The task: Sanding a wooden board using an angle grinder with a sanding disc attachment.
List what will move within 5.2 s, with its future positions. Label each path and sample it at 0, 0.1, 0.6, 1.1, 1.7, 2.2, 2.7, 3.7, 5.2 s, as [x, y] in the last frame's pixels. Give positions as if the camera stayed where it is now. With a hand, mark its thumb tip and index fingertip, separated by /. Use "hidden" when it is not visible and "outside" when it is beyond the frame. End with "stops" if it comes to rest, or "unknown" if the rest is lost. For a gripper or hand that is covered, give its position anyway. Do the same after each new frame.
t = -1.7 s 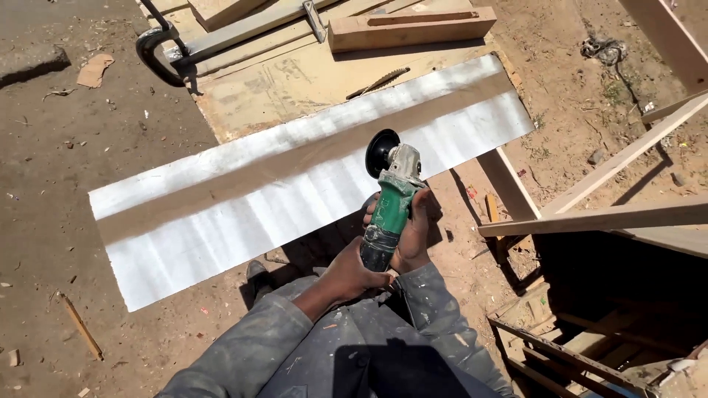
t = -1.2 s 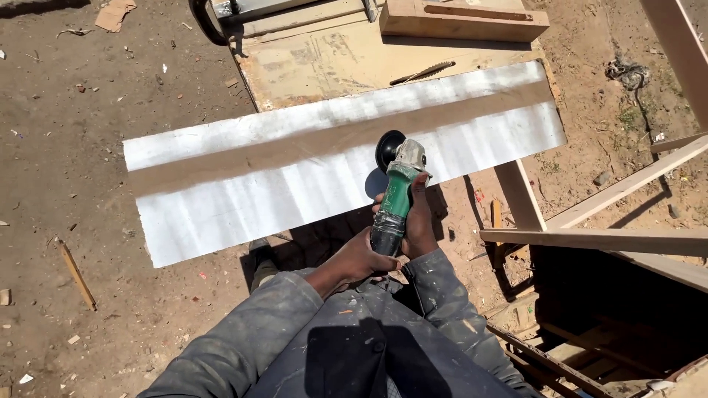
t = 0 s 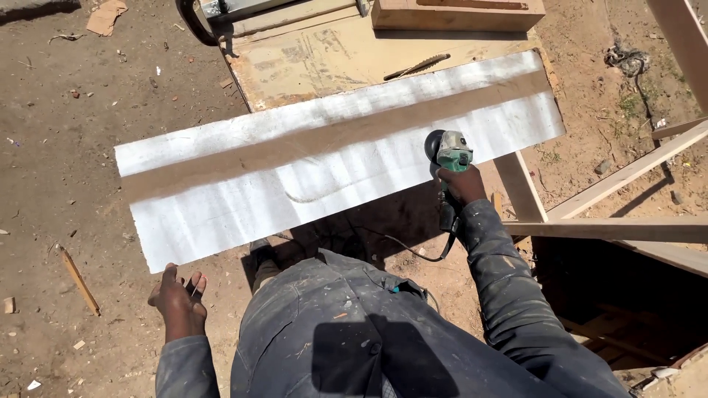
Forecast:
green angle grinder with sanding disc: [452, 161] [417, 166] [380, 169] [410, 160] [411, 193] [450, 178] [420, 190] [419, 177] [375, 155]
left hand: [172, 266]/[165, 281] [161, 265]/[154, 282] [143, 263]/[146, 264] stops
right hand: [439, 173]/[444, 173] [400, 181]/[417, 174] [365, 184]/[391, 170] [395, 175]/[411, 169] [400, 210]/[407, 204] [435, 194]/[445, 193] [408, 208]/[416, 200] [409, 194]/[416, 192] [368, 178]/[380, 171]

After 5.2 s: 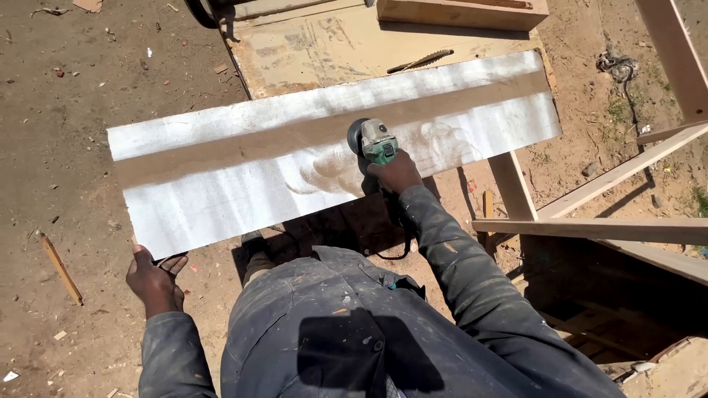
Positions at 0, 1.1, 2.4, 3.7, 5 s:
green angle grinder with sanding disc: [378, 147] [364, 158] [469, 146] [387, 191] [489, 139]
right hand: [371, 170]/[382, 163] [352, 178]/[378, 161] [452, 161]/[470, 161] [380, 208]/[389, 198] [474, 155]/[486, 160]

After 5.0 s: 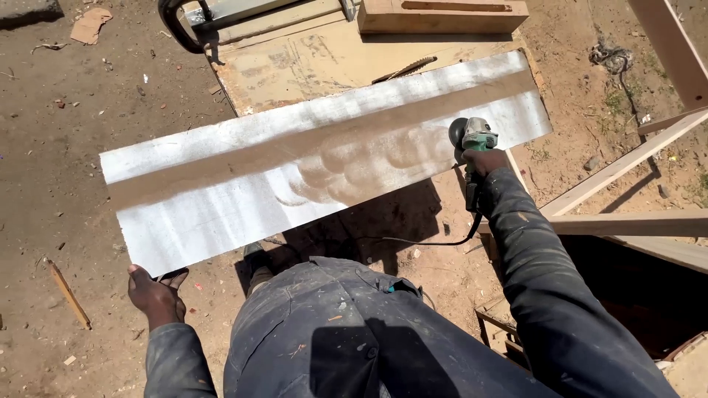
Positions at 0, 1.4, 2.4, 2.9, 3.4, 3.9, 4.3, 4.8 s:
green angle grinder with sanding disc: [477, 140] [386, 103] [337, 109] [316, 125] [280, 125] [232, 134] [275, 128] [296, 126]
left hand: [130, 270]/[132, 271] [133, 271]/[139, 264] [131, 272]/[145, 267] [130, 275]/[147, 268] [128, 266]/[147, 256] [118, 268]/[131, 266] [121, 268]/[117, 277] [135, 269]/[148, 262]
right hand: [463, 158]/[475, 162] [378, 124]/[391, 123] [329, 130]/[349, 125] [310, 148]/[329, 138] [265, 148]/[294, 140] [228, 161]/[246, 158] [268, 152]/[289, 148] [287, 150]/[310, 145]

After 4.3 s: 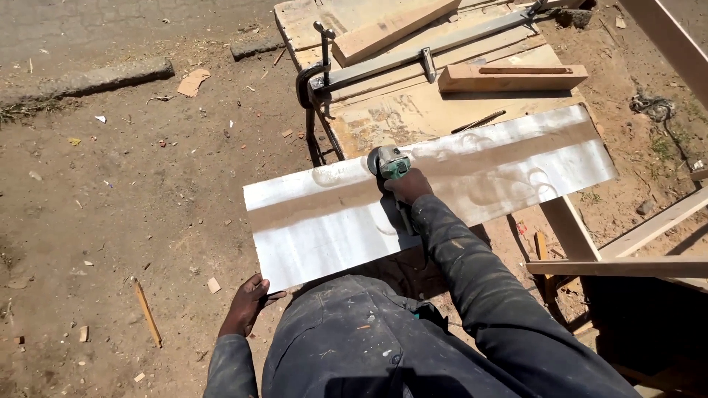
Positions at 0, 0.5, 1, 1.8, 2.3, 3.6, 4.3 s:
green angle grinder with sanding disc: [393, 167] [409, 166] [362, 168] [346, 171] [360, 168] [317, 186] [273, 198]
left hand: [270, 278]/[264, 286] [270, 281]/[274, 277] [266, 281]/[274, 281] [263, 285]/[270, 294] [262, 285]/[270, 293] [268, 293]/[272, 299] [268, 294]/[273, 301]
right hand: [388, 186]/[400, 184] [403, 185]/[417, 181] [355, 187]/[371, 182] [337, 189]/[353, 188] [353, 187]/[365, 187] [312, 205]/[329, 204] [267, 219]/[290, 212]

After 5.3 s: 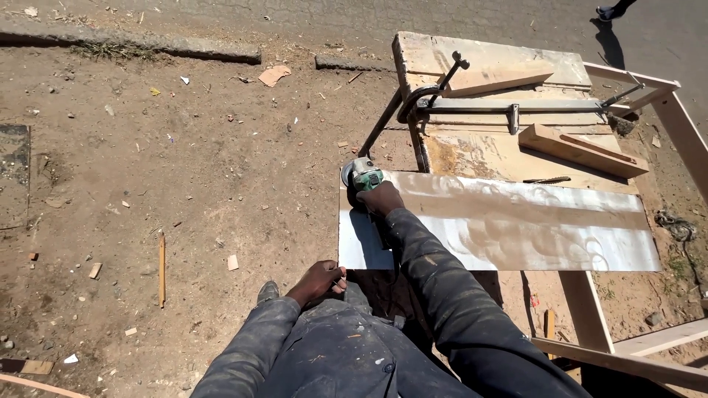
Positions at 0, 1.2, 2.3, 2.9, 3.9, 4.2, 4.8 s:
green angle grinder with sanding disc: [366, 178] [423, 180] [372, 183] [419, 183] [353, 196] [392, 195] [366, 232]
left hand: [346, 268]/[344, 277] [344, 267]/[343, 275] [343, 267]/[342, 274] [342, 265]/[340, 276] [339, 272]/[339, 281] [342, 271]/[341, 281] [290, 288]/[277, 301]
right hand: [360, 193]/[376, 195] [409, 190]/[422, 198] [365, 196]/[379, 200] [407, 196]/[420, 202] [351, 213]/[365, 205] [384, 211]/[399, 206] [361, 250]/[376, 239]

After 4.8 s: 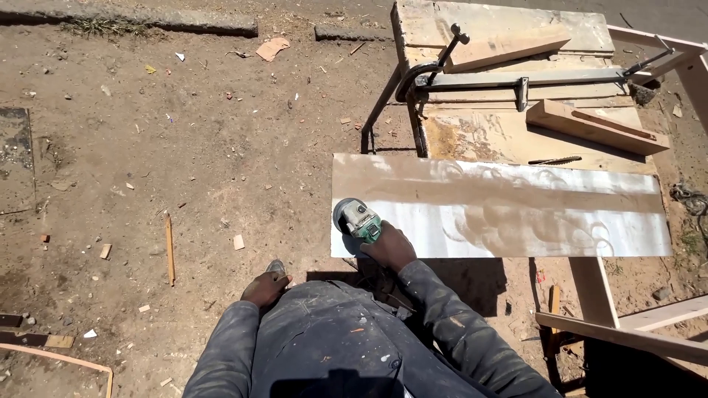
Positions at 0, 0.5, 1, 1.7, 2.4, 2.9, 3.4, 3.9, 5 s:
green angle grinder with sanding disc: [363, 224] [347, 220] [377, 231] [375, 248] [366, 254] [435, 259] [442, 267] [482, 267] [427, 252]
left hand: [290, 277]/[278, 289] [251, 312]/[252, 320] [250, 314]/[249, 321] [252, 306]/[252, 310] [249, 312]/[249, 318] [252, 304]/[252, 309] [260, 293]/[258, 296] [262, 290]/[261, 291] [344, 256]/[341, 257]
right hand: [357, 244]/[374, 230] [343, 240]/[362, 221] [369, 250]/[384, 234] [371, 267]/[384, 254] [361, 273]/[375, 259] [420, 276]/[436, 271] [424, 282]/[439, 280] [461, 277]/[477, 280] [412, 266]/[430, 261]

